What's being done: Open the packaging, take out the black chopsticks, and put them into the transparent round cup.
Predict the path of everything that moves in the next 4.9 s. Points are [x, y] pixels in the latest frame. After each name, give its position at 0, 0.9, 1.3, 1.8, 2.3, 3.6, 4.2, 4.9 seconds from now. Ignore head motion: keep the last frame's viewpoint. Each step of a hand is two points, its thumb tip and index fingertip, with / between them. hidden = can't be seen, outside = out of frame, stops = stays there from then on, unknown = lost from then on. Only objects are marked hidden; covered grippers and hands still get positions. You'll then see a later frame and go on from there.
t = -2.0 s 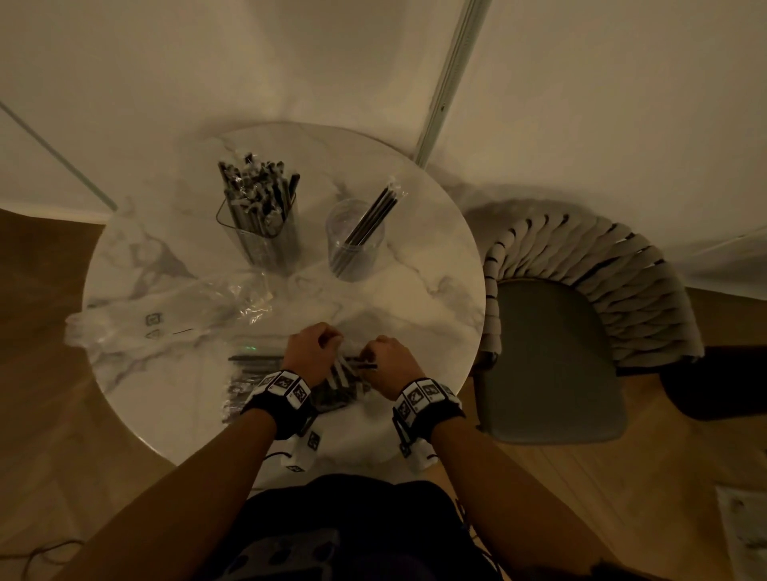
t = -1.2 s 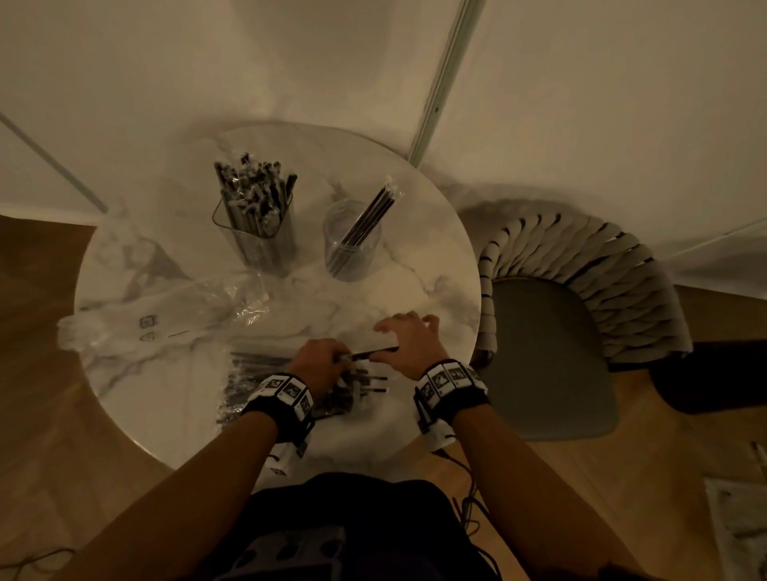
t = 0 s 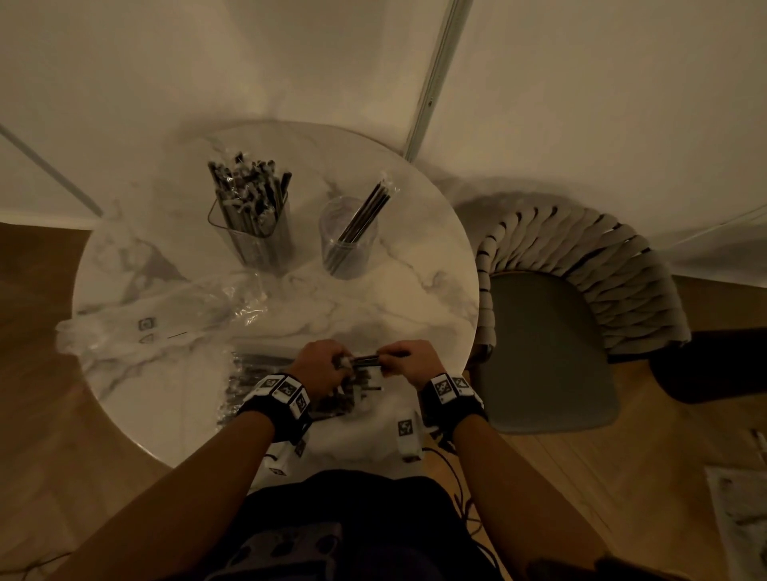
bunch of black chopsticks: [362, 361] [370, 351] [375, 349] [382, 343] [385, 342] [384, 286] [361, 283] [381, 237]
left hand: [351, 372]/[351, 362] [354, 365]/[347, 363] [353, 362]/[345, 362] [349, 358]/[340, 365] [348, 360]/[341, 360] [324, 286]/[340, 297] [312, 295]/[316, 300] [316, 255]/[334, 265]
right hand: [382, 360]/[380, 356] [392, 359]/[392, 343] [397, 353]/[396, 337] [412, 336]/[417, 326] [420, 334]/[419, 328] [420, 271]/[418, 266] [395, 263]/[385, 262] [421, 210]/[412, 210]

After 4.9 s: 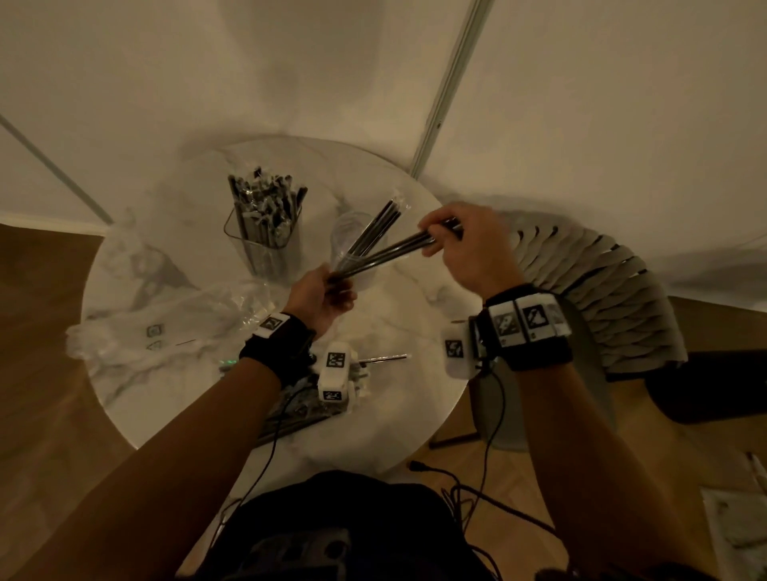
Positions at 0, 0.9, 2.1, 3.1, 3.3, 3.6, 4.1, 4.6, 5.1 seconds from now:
bunch of black chopsticks: [393, 252] [371, 231] hidden hidden hidden hidden hidden hidden hidden
bunch of black chopsticks: hidden hidden hidden [356, 364] [354, 364] [355, 360] [357, 355] [361, 348] [357, 354]
left hand: [327, 267]/[344, 277] [373, 260]/[328, 221] [333, 359]/[321, 348] [331, 353]/[329, 351] [331, 351]/[332, 348] [344, 369]/[333, 351] [329, 364]/[327, 360] stops
right hand: [435, 227]/[425, 227] [394, 220]/[383, 216] [402, 364]/[392, 348] [347, 370]/[350, 359] [348, 368]/[350, 364] [364, 362]/[368, 362] [380, 353]/[378, 344] [381, 322]/[376, 324] [369, 344]/[366, 344]

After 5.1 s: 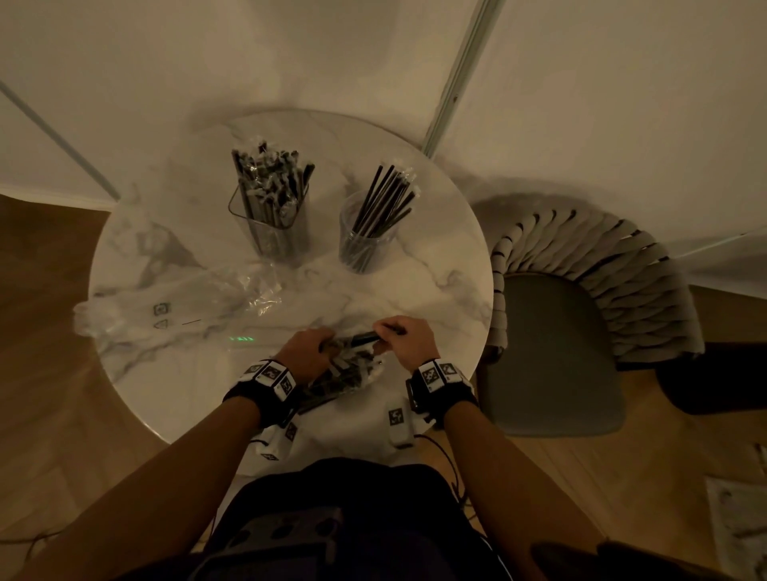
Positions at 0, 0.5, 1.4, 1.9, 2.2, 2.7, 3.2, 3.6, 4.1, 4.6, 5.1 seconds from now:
bunch of black chopsticks: [364, 338] [372, 331] [424, 286] [367, 283] [360, 286] [365, 273] [414, 179] [385, 209] hidden hidden hidden
left hand: [337, 349]/[339, 343] [333, 349]/[334, 335] [336, 325]/[334, 302] [324, 285]/[336, 286] [323, 284]/[329, 300] [326, 272]/[331, 286] [358, 256]/[342, 246] [392, 244]/[337, 198] [391, 241]/[348, 200] [378, 258]/[324, 207] [346, 353]/[321, 337]
right hand: [377, 329]/[373, 328] [393, 321]/[388, 311] [482, 274]/[476, 267] [408, 264]/[403, 261] [387, 269]/[385, 261] [402, 253]/[393, 250] [465, 151]/[454, 148] [409, 193]/[402, 198] [396, 205]/[381, 161] [404, 177]/[414, 150] [389, 332]/[373, 325]

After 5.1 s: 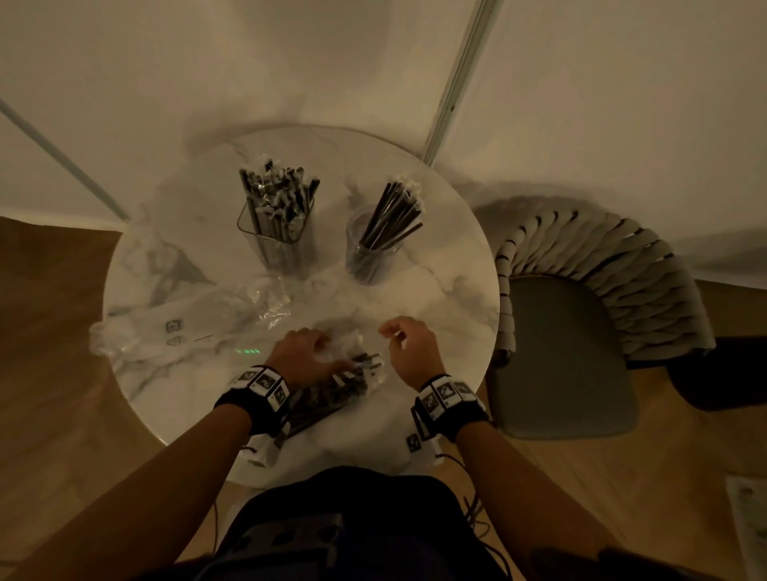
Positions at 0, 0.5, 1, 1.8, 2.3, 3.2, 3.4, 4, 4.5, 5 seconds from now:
clear plastic pack of black chopsticks: [314, 398] [312, 394] [311, 385] [308, 385] stops
bunch of black chopsticks: hidden hidden [363, 363] [379, 344] [378, 338] [436, 291] [403, 292] [381, 294] [378, 293] [383, 282]
left hand: [357, 362]/[331, 347] [346, 390]/[334, 371] [349, 378]/[336, 368] [341, 365]/[341, 344] [333, 360]/[340, 342] [346, 292]/[348, 292] [329, 275]/[353, 285] [325, 291]/[333, 293] [328, 293]/[338, 294] [330, 291]/[342, 294]
right hand: [398, 340]/[382, 333] [366, 368]/[359, 358] [371, 367]/[371, 368] [409, 339]/[401, 336] [403, 327]/[402, 320] [494, 281]/[489, 275] [462, 281]/[457, 277] [430, 279]/[424, 275] [423, 279]/[416, 276] [426, 259]/[422, 253]

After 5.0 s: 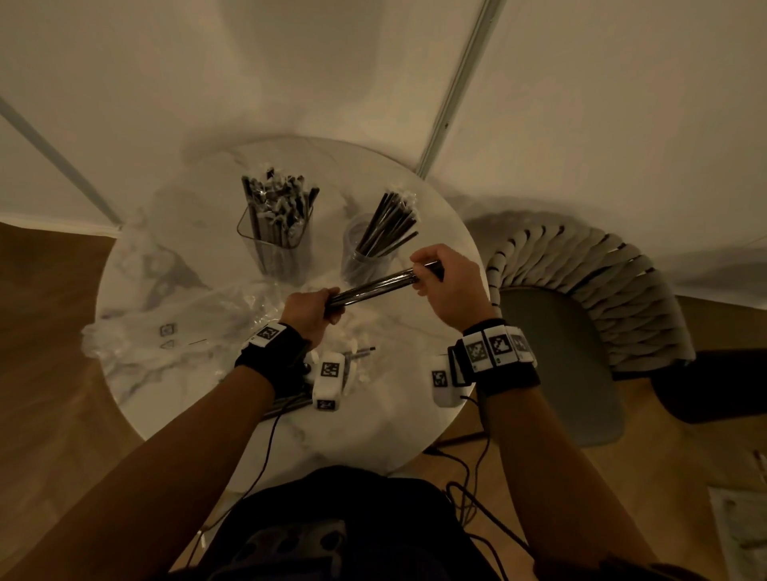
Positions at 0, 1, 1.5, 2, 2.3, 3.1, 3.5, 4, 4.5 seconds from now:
bunch of black chopsticks: [379, 287] [390, 222] hidden hidden hidden hidden hidden hidden hidden
bunch of black chopsticks: hidden hidden hidden hidden hidden hidden hidden [354, 356] [363, 343]
left hand: [327, 297]/[338, 299] [380, 264]/[349, 232] [384, 258]/[347, 225] [385, 258]/[350, 230] [374, 273]/[328, 227] [326, 392]/[312, 352] [329, 386]/[317, 367] [340, 382]/[324, 363] [339, 363]/[331, 344]
right hand: [422, 266]/[417, 259] [418, 195]/[408, 196] [389, 205]/[387, 171] [397, 210]/[391, 213] [393, 211]/[401, 184] [362, 362]/[357, 352] [347, 373]/[349, 372] [359, 366]/[361, 362] [381, 346]/[375, 340]

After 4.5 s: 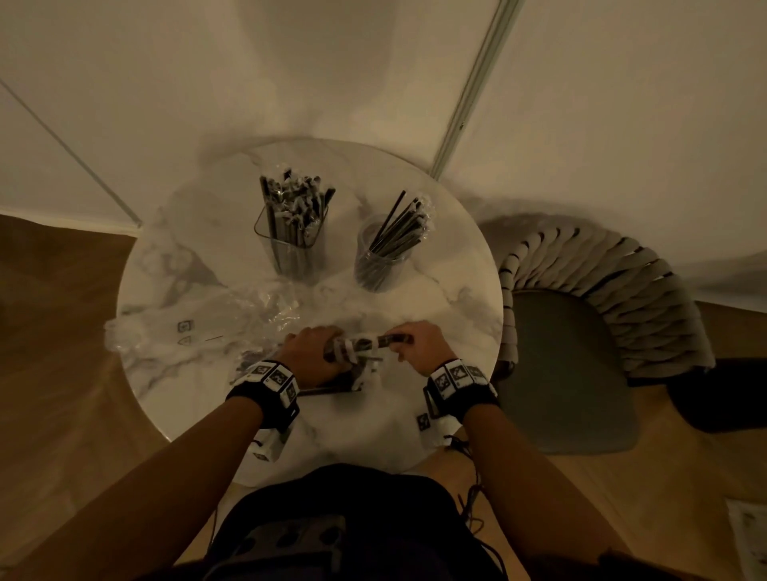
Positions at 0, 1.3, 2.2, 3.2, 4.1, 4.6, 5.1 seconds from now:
bunch of black chopsticks: [375, 343] [428, 310] [389, 277] [395, 218] hidden hidden hidden
left hand: [351, 362]/[344, 343] [352, 351]/[336, 326] [336, 285]/[348, 282] [401, 262]/[355, 219] [398, 258]/[356, 219] [391, 270]/[339, 234] [335, 371]/[324, 336]
right hand: [394, 346]/[387, 340] [469, 292]/[465, 291] [427, 258]/[423, 253] [416, 183]/[412, 187] [406, 220]/[400, 211] [436, 205]/[441, 200] [385, 363]/[370, 358]

